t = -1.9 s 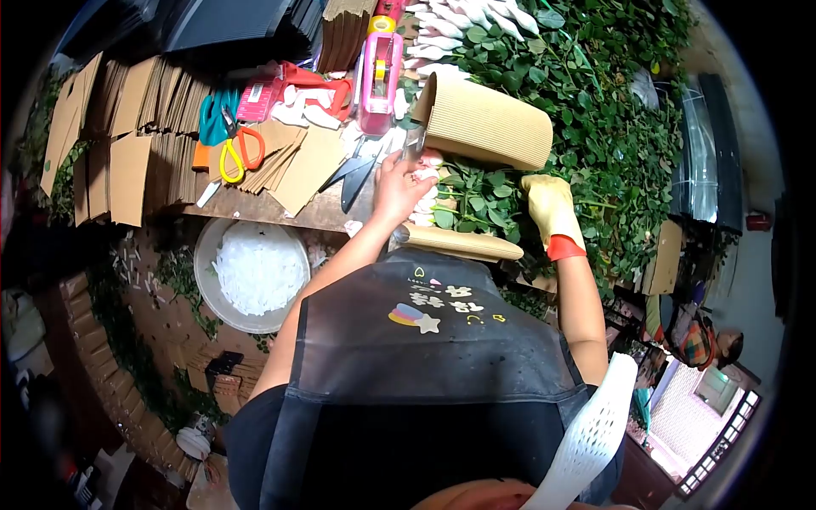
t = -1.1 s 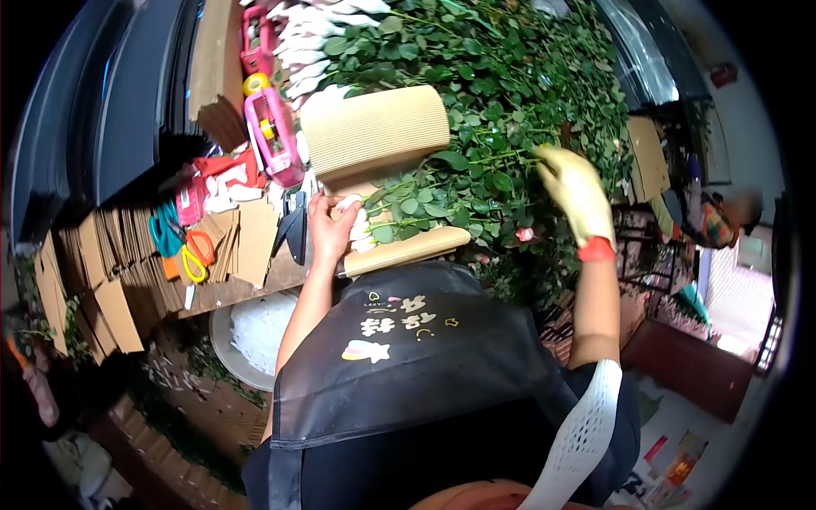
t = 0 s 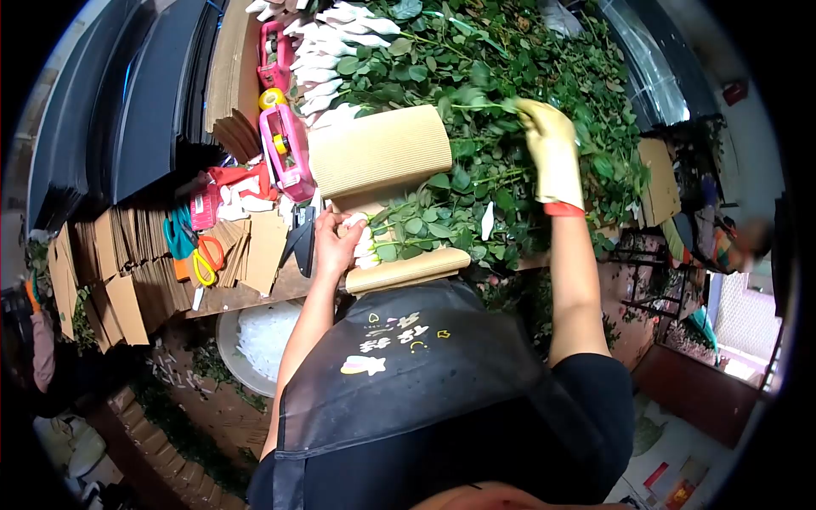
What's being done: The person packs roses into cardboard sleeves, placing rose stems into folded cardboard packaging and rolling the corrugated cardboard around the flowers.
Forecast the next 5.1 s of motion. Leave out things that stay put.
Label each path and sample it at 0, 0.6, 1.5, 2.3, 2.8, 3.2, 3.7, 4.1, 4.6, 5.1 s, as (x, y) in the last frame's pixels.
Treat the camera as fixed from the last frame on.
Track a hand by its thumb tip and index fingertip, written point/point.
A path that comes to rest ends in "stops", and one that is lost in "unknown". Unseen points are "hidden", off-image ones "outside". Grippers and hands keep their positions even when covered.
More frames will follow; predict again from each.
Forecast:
corrugated cardboard sheet: (380, 153) (380, 153) (380, 153) (380, 153) (377, 153) (415, 117) (419, 284) (401, 275) (414, 218) (412, 211)
leafy rose stem: (478, 108) (535, 136) (382, 199) (390, 196) (407, 201) (407, 201) hidden hidden hidden hidden
left hand: (361, 224)/(347, 219) (364, 225)/(354, 213) (366, 222)/(351, 215) (321, 213)/(315, 222) (361, 222)/(351, 203) (360, 223)/(353, 207) (354, 238)/(358, 217) (390, 254)/(396, 211) (400, 222)/(391, 188) (391, 233)/(400, 205)
right hand: (528, 114)/(517, 103) (579, 164)/(576, 151) (383, 205)/(389, 203) (384, 207)/(386, 202) (437, 135)/(437, 121) (474, 161)/(461, 140) (401, 234)/(390, 206) (395, 287)/(376, 257) (278, 265)/(270, 250) (271, 247)/(267, 241)

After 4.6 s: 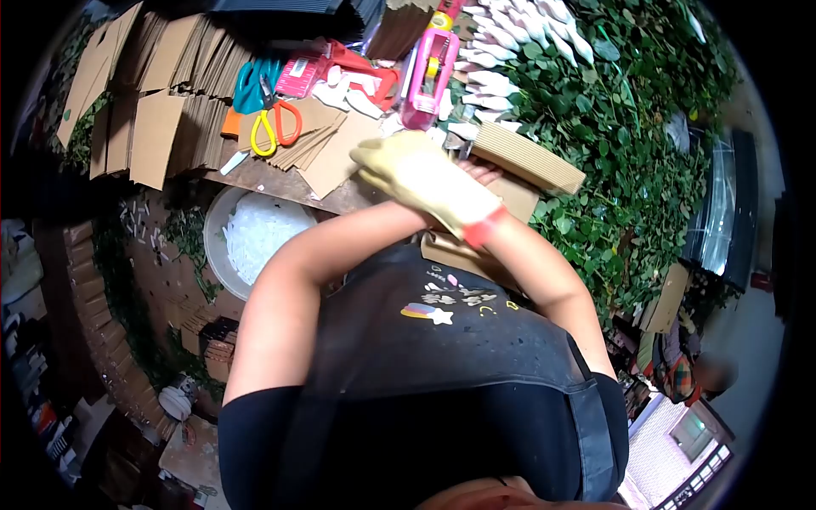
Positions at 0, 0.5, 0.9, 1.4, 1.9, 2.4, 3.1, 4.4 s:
corrugated cardboard sheet: (500, 210) (504, 203) (468, 252) (464, 250) (504, 244) (515, 245) (562, 231) (582, 246)
small cardboard card: (339, 156) (343, 161) (469, 183) (461, 129) (476, 201) stops
leafy rose stem: hidden hidden hidden hidden hidden hidden (557, 155) (518, 252)
left hand: (492, 207)/(500, 173) (481, 212)/(504, 194) (478, 229)/(497, 190) (478, 226)/(489, 204) (440, 171)/(436, 141) (455, 186)/(460, 180) (463, 218)/(469, 207) (459, 239)/(472, 210)
right hand: (376, 180)/(373, 160) (359, 155)/(357, 147) (486, 202)/(480, 186) (473, 165)/(479, 130) (484, 213)/(493, 231) (481, 211)/(494, 231) (596, 172)/(597, 162) (616, 204)/(615, 197)

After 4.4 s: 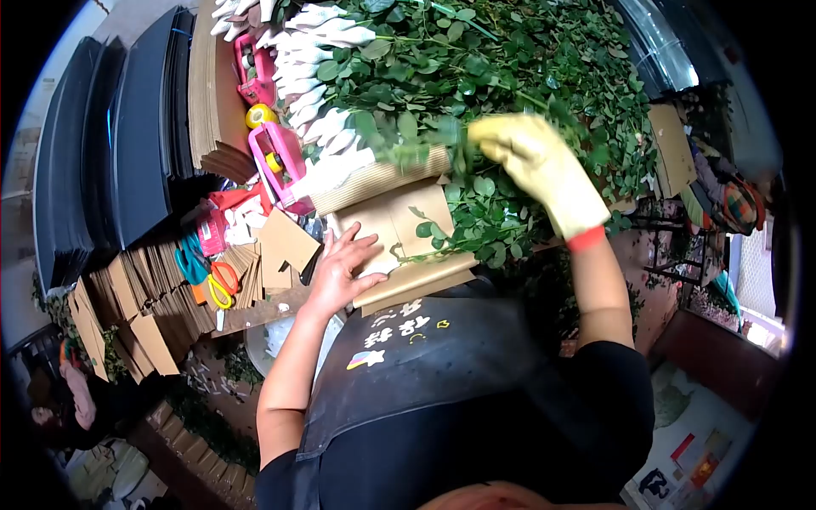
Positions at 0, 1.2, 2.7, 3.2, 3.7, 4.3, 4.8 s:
small cardboard card: (375, 237) (361, 223) (361, 223) (361, 223) hidden hidden hidden
leafy rose stem: (433, 143) (447, 232) (435, 232) stops
leafy rose stem: hidden (441, 88) (445, 220) (430, 216) stops
leafy rose stem: hidden hidden (390, 15) (441, 113) (437, 208) (420, 204) (420, 204)
left hand: (384, 281)/(379, 250) (376, 262)/(374, 244) (376, 260)/(372, 237) (373, 252)/(371, 239) (372, 245)/(350, 218) (375, 244)/(368, 220) (373, 243)/(366, 223)
right hand: (483, 144)/(476, 139) (529, 109)/(510, 87) (462, 23)/outside (455, 101)/(456, 99) (479, 197)/(468, 193) (451, 132)/(454, 120) (498, 107)/(490, 97)

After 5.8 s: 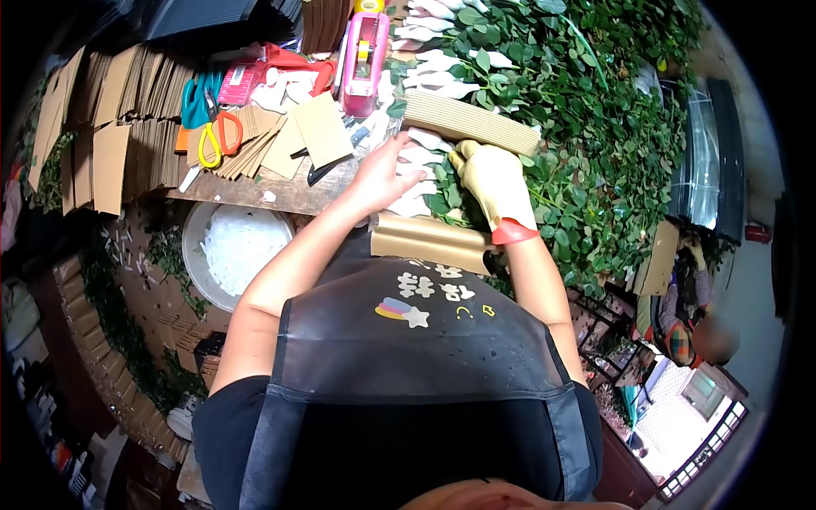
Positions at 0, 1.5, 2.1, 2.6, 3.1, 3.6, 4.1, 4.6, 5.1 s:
leafy rose stem: (453, 213) (453, 213) (453, 213) (453, 213) (438, 212) stops
leafy rose stem: (453, 194) (453, 194) (453, 194) (439, 191) (432, 190) (432, 190) (432, 190) (440, 195) (449, 195)
left hand: (422, 168)/(410, 134) (351, 159)/(342, 172) (340, 139)/(337, 155) (402, 194)/(388, 196) (381, 198)/(363, 188) (384, 198)/(379, 201) (395, 204)/(364, 146) (412, 211)/(394, 148) (415, 190)/(400, 144)
right hand: (450, 157)/(462, 153) (460, 167)/(468, 149) (446, 176)/(453, 176) (439, 193)/(447, 190) (436, 208)/(447, 201) (439, 210)/(436, 206) (440, 208)/(440, 207) (432, 197)/(434, 195) (436, 187)/(437, 185)

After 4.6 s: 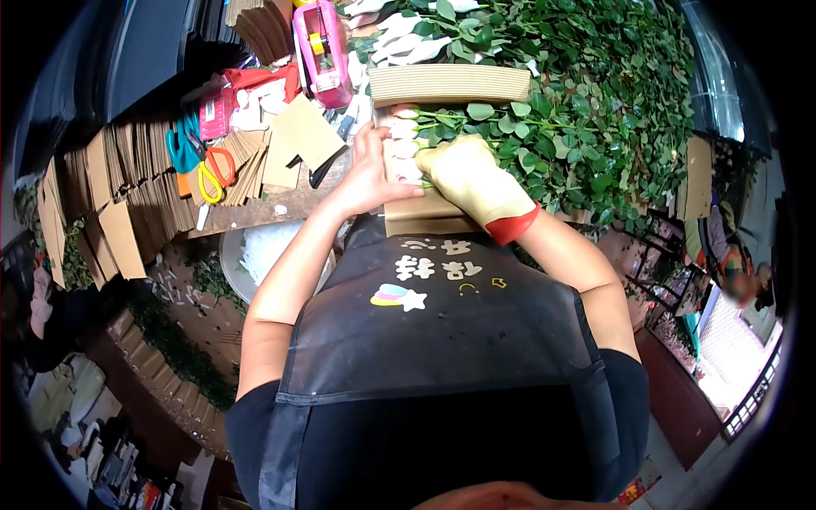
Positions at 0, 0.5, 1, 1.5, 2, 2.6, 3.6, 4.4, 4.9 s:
corrugated cardboard sheet: (431, 214) (431, 214) (431, 214) (431, 214) (452, 222) (449, 149) (465, 136) (472, 162) (471, 155)
small cardboard card: (309, 133) (309, 133) (309, 133) (309, 133) (309, 133) (309, 133) (298, 137) (425, 153) (421, 147)
leafy rose stem: (436, 168) (439, 170) (444, 173) (452, 177) (452, 177) hidden hidden hidden hidden
left hand: (417, 188)/(382, 129) (415, 166)/(385, 123) (410, 146)/(397, 129) (410, 142)/(390, 122) (409, 145)/(398, 117) (401, 147)/(395, 121) (432, 163)/(437, 119) (429, 173)/(435, 132) (421, 182)/(425, 157)
right hand: (434, 169)/(435, 166) (434, 158)/(435, 155) (432, 151)/(439, 147) (426, 126)/(428, 122) (517, 227)/(528, 242) (471, 178)/(475, 158) (331, 127)/(340, 101) (444, 145)/(445, 153) (441, 144)/(447, 153)

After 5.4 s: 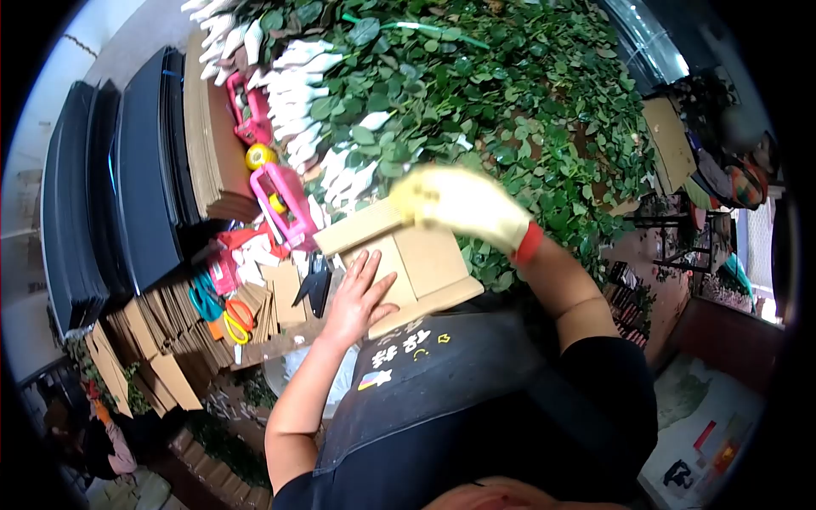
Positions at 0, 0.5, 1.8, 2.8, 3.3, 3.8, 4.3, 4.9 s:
leafy rose stem: hidden (378, 108) (465, 209) (457, 271) (455, 281) stops
leafy rose stem: hidden hidden hidden (460, 158) (469, 262) (456, 263) stops
bunch of roses with netted buds: hidden (316, 9) (316, 9) (316, 9) (316, 9) outside outside (380, 85)
left hand: (396, 310)/(393, 274) (395, 311)/(392, 279) (394, 315)/(363, 264) (396, 315)/(392, 294) (397, 315)/(392, 286) stops
right hand: (406, 202)/(409, 201) (435, 76)/(428, 70) (530, 206)/(499, 202) (552, 180)/(540, 160) (545, 240)/(531, 240) outside outside (410, 92)/(408, 83)

